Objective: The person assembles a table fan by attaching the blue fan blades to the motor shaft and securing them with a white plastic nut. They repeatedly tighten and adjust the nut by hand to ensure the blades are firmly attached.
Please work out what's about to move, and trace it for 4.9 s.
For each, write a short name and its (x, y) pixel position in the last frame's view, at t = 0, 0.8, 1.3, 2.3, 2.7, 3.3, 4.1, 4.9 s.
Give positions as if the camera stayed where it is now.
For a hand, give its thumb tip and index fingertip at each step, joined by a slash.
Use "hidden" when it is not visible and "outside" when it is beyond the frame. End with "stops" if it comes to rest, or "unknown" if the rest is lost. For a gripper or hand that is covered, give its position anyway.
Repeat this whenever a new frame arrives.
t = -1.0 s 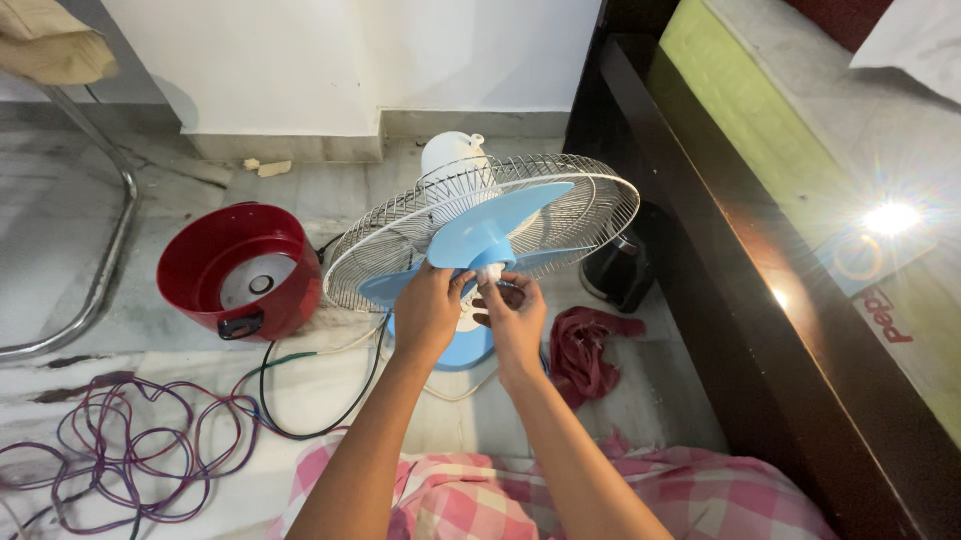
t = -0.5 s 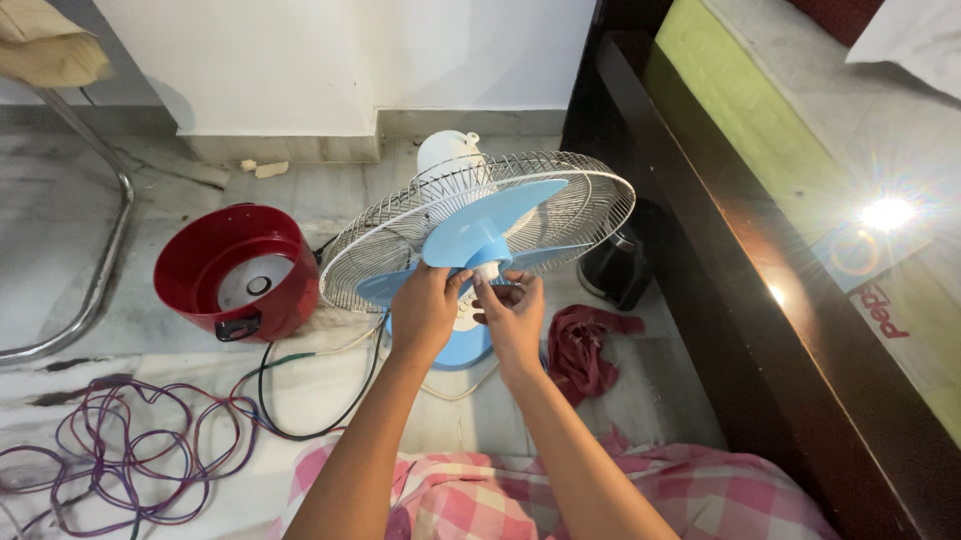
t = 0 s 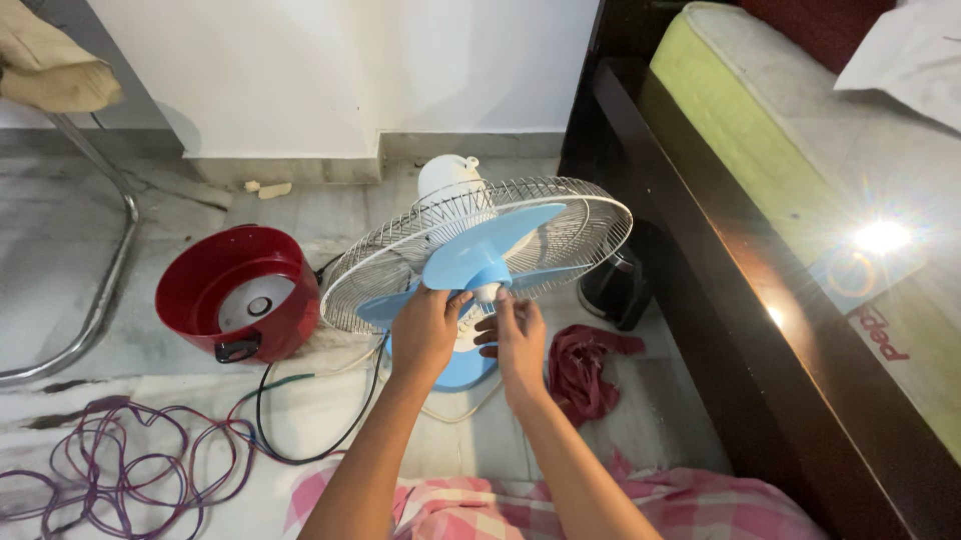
left hand: (467, 291)/(455, 276) (467, 293)/(454, 278) (466, 295)/(456, 281) (468, 291)/(457, 278) (468, 292)/(458, 276) (465, 292)/(455, 276) (462, 293)/(451, 275) (470, 296)/(472, 307)
right hand: (498, 297)/(494, 304) (483, 296)/(483, 302) (503, 294)/(477, 309) (497, 296)/(483, 312) (480, 296)/(489, 299) (472, 302)/(493, 299) (498, 293)/(485, 312) (518, 301)/(511, 281)

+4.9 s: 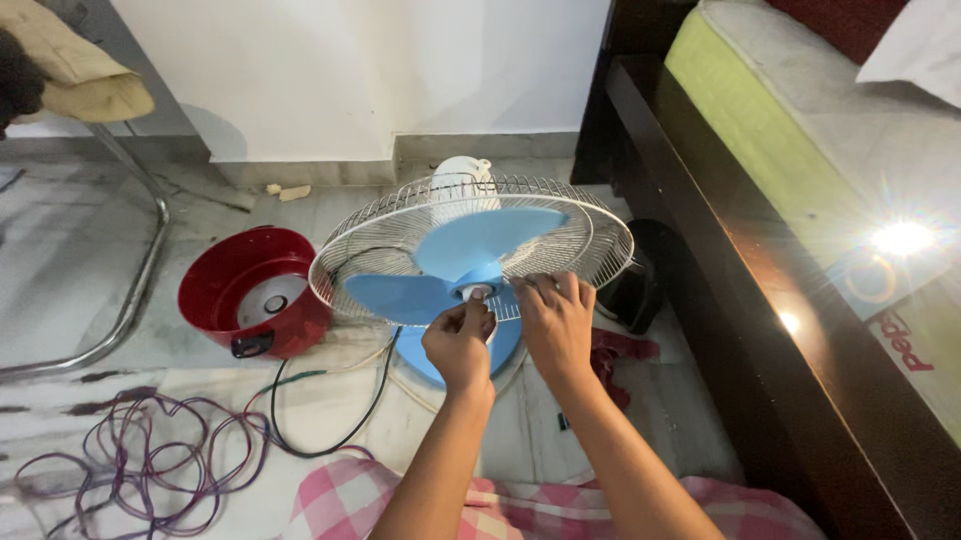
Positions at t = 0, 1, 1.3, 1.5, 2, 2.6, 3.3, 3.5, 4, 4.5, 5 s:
white plastic nut: (476, 294) (470, 290) (468, 287) (475, 287) (470, 285) (495, 311) (529, 351) (540, 367) (516, 363) (482, 316) (495, 300)
left hand: (475, 292)/(478, 303) (466, 319)/(458, 312) (471, 284)/(468, 293) (491, 297)/(478, 288) (489, 308)/(485, 291) (480, 310)/(488, 302) (651, 501)/(636, 490) outside (509, 333)/(491, 257) (459, 270)/(515, 217) (440, 235)/(519, 219)
right hand: (522, 297)/(515, 277) (517, 298)/(509, 291) (515, 298)/(509, 292) (518, 300)/(511, 293) (514, 296)/(510, 293) (518, 307)/(508, 289) (522, 347)/(523, 352) (535, 361)/(536, 367) (508, 366)/(524, 359) (466, 327)/(503, 294) (487, 309)/(510, 296)

